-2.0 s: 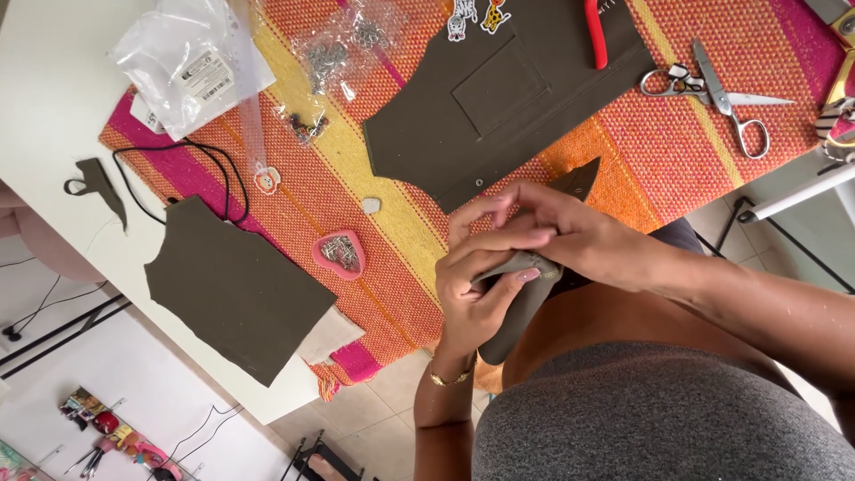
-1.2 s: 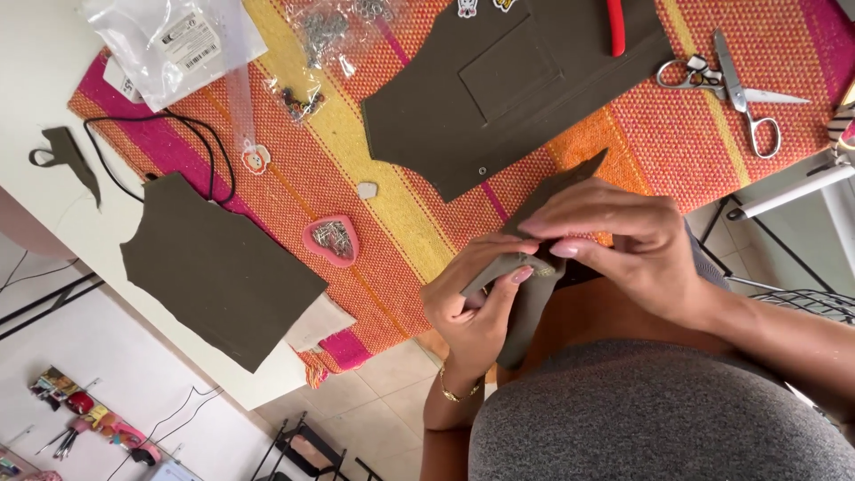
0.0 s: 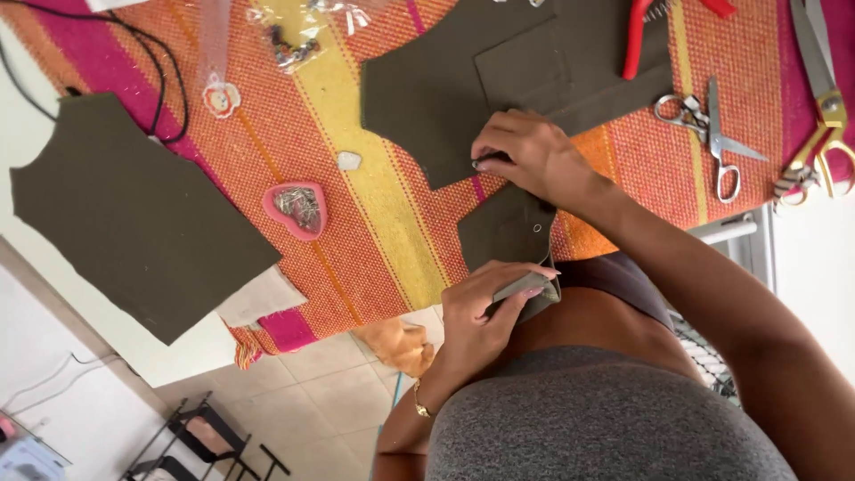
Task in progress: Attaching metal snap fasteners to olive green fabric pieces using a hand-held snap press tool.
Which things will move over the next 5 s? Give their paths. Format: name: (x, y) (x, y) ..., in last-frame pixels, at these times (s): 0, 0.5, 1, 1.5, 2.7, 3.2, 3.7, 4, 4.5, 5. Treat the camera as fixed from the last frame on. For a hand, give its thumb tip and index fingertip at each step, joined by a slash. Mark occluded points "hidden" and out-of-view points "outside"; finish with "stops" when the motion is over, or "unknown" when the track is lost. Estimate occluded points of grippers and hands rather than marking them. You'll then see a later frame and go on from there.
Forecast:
olive fabric piece with snaps: (514, 247) (491, 247) (495, 257) (490, 255) (502, 266) (508, 269) stops
small metal snap ring: (474, 163) (474, 163) (474, 163) (474, 163) (515, 252) (515, 258) (513, 271) (518, 267) (522, 268) hidden
left hand: (535, 281)/(546, 273) (516, 278)/(525, 269) (517, 272)/(529, 264) (511, 269)/(520, 262) (505, 264)/(510, 263) (510, 271)/(514, 273) (509, 276)/(511, 274) stops
right hand: (475, 166)/(480, 155) (475, 175)/(477, 162) (469, 176)/(479, 173) (497, 174)/(500, 167) (520, 251)/(515, 246) (525, 260)/(520, 254) (524, 275)/(520, 267) (522, 275)/(528, 255) (525, 273)/(534, 263) (558, 280)/(557, 265)

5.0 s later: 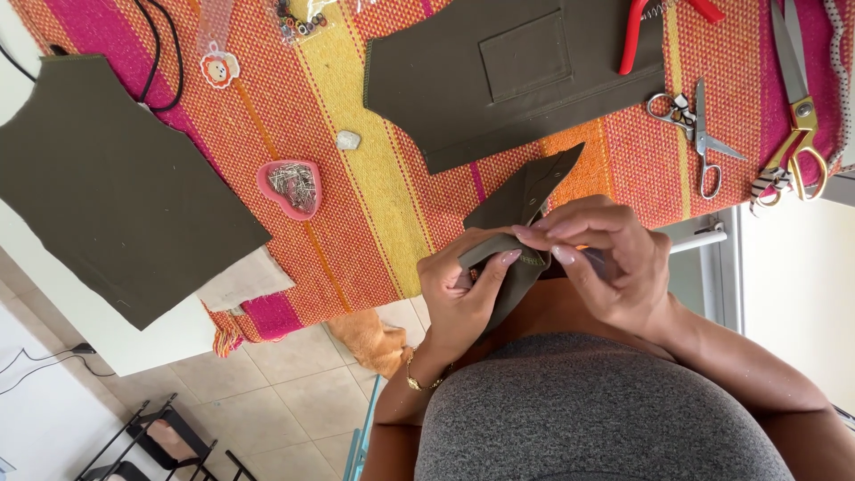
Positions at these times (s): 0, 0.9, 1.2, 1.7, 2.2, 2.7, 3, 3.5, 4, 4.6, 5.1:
left hand: (514, 247)/(516, 249) (523, 252)/(524, 252) (522, 251)/(523, 252) (523, 254)/(525, 254) (526, 254)/(529, 254) (527, 252)/(527, 253) (528, 253)/(526, 255) (531, 256)/(532, 257) (525, 253)/(527, 255) (533, 268)/(537, 268) (536, 269)/(540, 269)
right hand: (561, 249)/(562, 232) (537, 255)/(556, 214) (536, 263)/(552, 230) (538, 250)/(557, 204) (547, 255)/(569, 225) (541, 252)/(548, 188) (535, 250)/(536, 196) (541, 259)/(555, 224) (544, 264)/(560, 242) (541, 275)/(554, 232) (546, 278)/(563, 226)

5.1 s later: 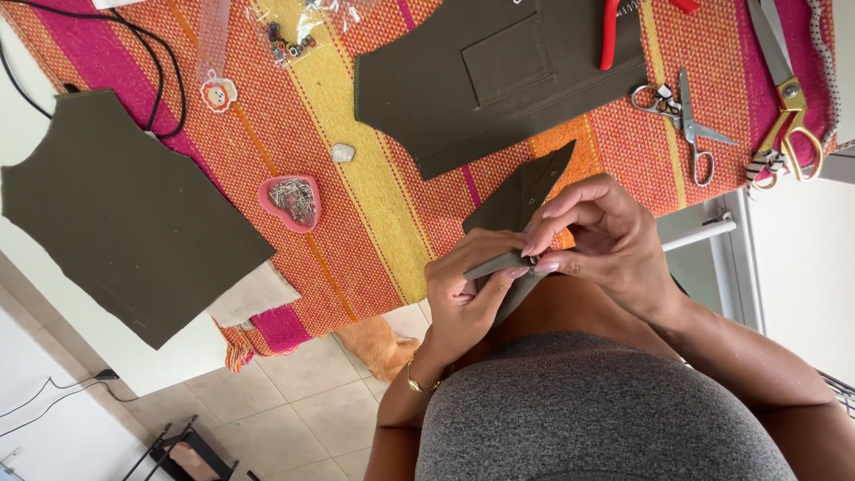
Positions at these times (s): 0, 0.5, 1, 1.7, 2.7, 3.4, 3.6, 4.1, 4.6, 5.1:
olive fabric piece with snaps: (509, 234) (511, 230) (510, 229) (503, 251) (528, 206) (521, 198) (515, 204) (513, 203) (524, 211) (522, 227)
red snap press pliers: (628, 7) (628, 7) (628, 7) (628, 7) (628, 7) (628, 7) outside (592, 251) (571, 266) (577, 274)
small metal snap ring: (532, 261) (532, 261) (527, 263) hidden (495, 271) (500, 255) (502, 255) (500, 253) hidden hidden
left hand: (523, 260)/(527, 260) (527, 259)/(530, 255) (518, 267)/(517, 260) (508, 275)/(505, 268) (494, 275)/(480, 262) (484, 252)/(492, 247) (487, 242)/(492, 248) (491, 241)/(489, 250) (491, 266)/(509, 269) (530, 300)/(519, 307)
right hand: (536, 269)/(548, 217) (537, 271)/(552, 218) (532, 273)/(543, 208) (529, 235)/(482, 218) (501, 274)/(502, 257) (578, 36)/outside (600, 26)/outside (549, 247)/(598, 157) (559, 222)/(574, 185) (577, 227)/(583, 200)

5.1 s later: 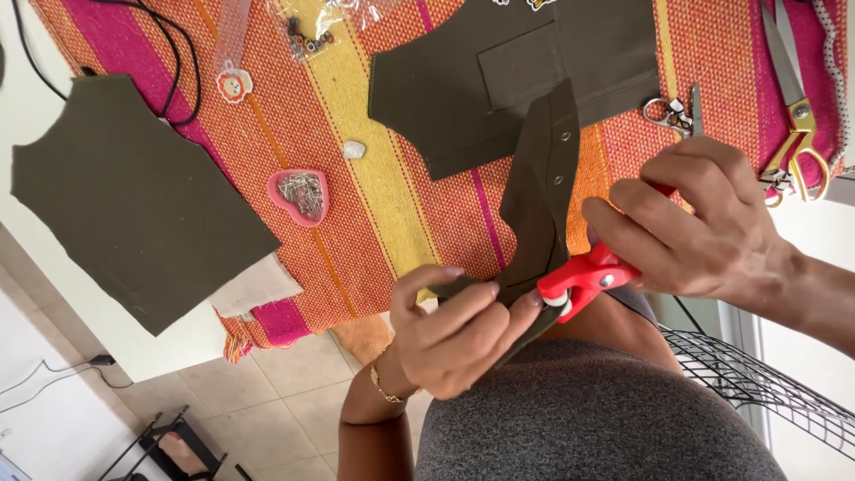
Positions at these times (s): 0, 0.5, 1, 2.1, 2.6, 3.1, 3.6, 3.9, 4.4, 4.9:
olive fabric piece with snaps: (534, 227) (533, 229) (537, 243) (510, 194) (511, 195) (513, 210) (507, 193) (494, 170) (513, 148) (548, 109)
red snap press pliers: (601, 267) (590, 276) (601, 285) (583, 232) (581, 230) (624, 242) (581, 269) (562, 205) (606, 164) (699, 122)
small metal snap ring: hidden hidden hidden hidden hidden (526, 265) hidden hidden hidden (646, 117)
left hand: (538, 300)/(528, 305) (537, 304)/(517, 323) (540, 322)/(543, 327) (501, 251)/(505, 246) (511, 243)/(502, 235) (516, 256)/(510, 262) (518, 248)/(524, 243) (523, 234)/(509, 207) (438, 101)/(454, 35) (595, 172)/(587, 155)
right hand: (590, 229)/(596, 203) (585, 196)/(603, 213) (590, 213)/(622, 224) (567, 198)/(591, 203) (547, 223)/(587, 214) (579, 223)/(601, 200) (559, 279)/(551, 239) (533, 212)/(543, 209) (578, 163)/(554, 139) (663, 119)/(660, 112)

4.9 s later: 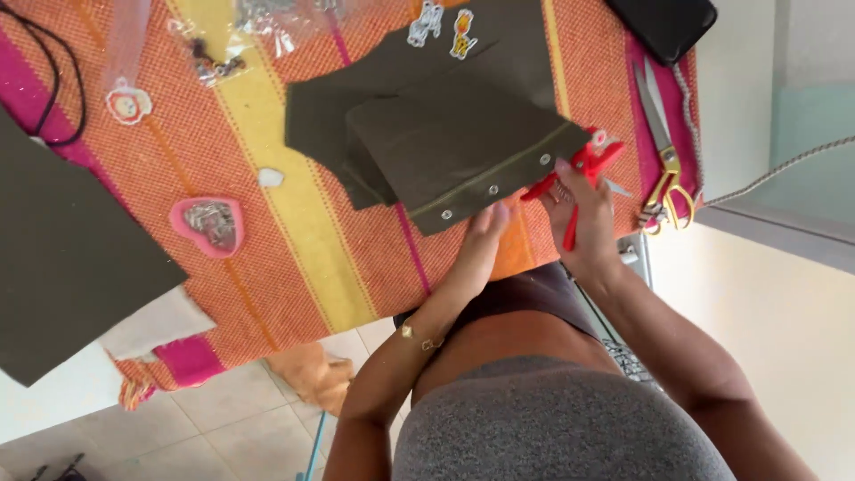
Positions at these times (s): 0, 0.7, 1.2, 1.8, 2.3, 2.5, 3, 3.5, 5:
olive fabric piece with snaps: (461, 147) (469, 141) (463, 138) (462, 141) (464, 137) (465, 141) (463, 138) (497, 166) (429, 207)
red snap press pliers: (583, 171) (575, 199) (568, 176) (557, 176) (571, 173) (565, 178) (530, 198) (568, 212) (568, 212)
small metal snap ring: (545, 159) (542, 166) (531, 163) (530, 162) (528, 162) (529, 164) (522, 169) (532, 210) hidden
left hand: (504, 207)/(499, 188) (536, 150)/(508, 156) (521, 168)/(507, 157) (514, 181)/(505, 166) (512, 174)/(501, 157) (516, 171)/(501, 153) (521, 186)/(510, 170) (557, 218)/(525, 216) (448, 237)/(434, 252)
right hand: (557, 163)/(556, 156) (526, 203)/(523, 210) (521, 187)/(549, 205) (528, 186)/(557, 205) (519, 186)/(545, 209) (524, 196)/(553, 212) (513, 216)/(522, 174) (542, 203)/(541, 183) (606, 191)/(623, 172)

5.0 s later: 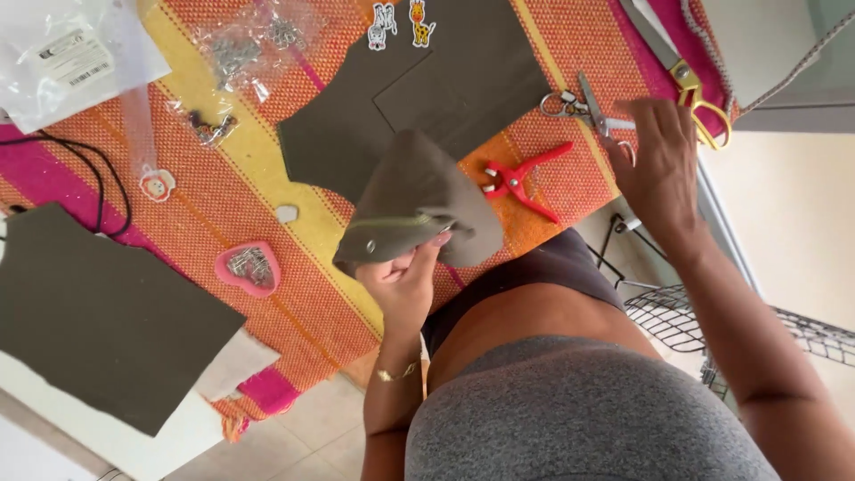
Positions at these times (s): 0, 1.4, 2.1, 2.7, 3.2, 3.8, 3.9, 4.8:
olive fabric piece with snaps: (417, 207) (444, 225) (436, 227) (440, 227) (443, 231) (445, 224) (445, 228) (449, 236)
small silver scissors: (600, 123) (526, 271) (523, 277) (527, 278) (522, 291) (527, 281) stops
left hand: (443, 231)/(432, 249) (469, 267)/(463, 288) (474, 265)/(459, 303) (466, 269)/(458, 311) (479, 274)/(436, 330) (475, 274)/(442, 324) (475, 274)/(446, 322) (483, 273)/(456, 321)
right hand: (606, 139)/(617, 114) (532, 273)/(510, 271) (525, 286)/(495, 257) (525, 291)/(505, 264) (535, 304)/(505, 265) stops

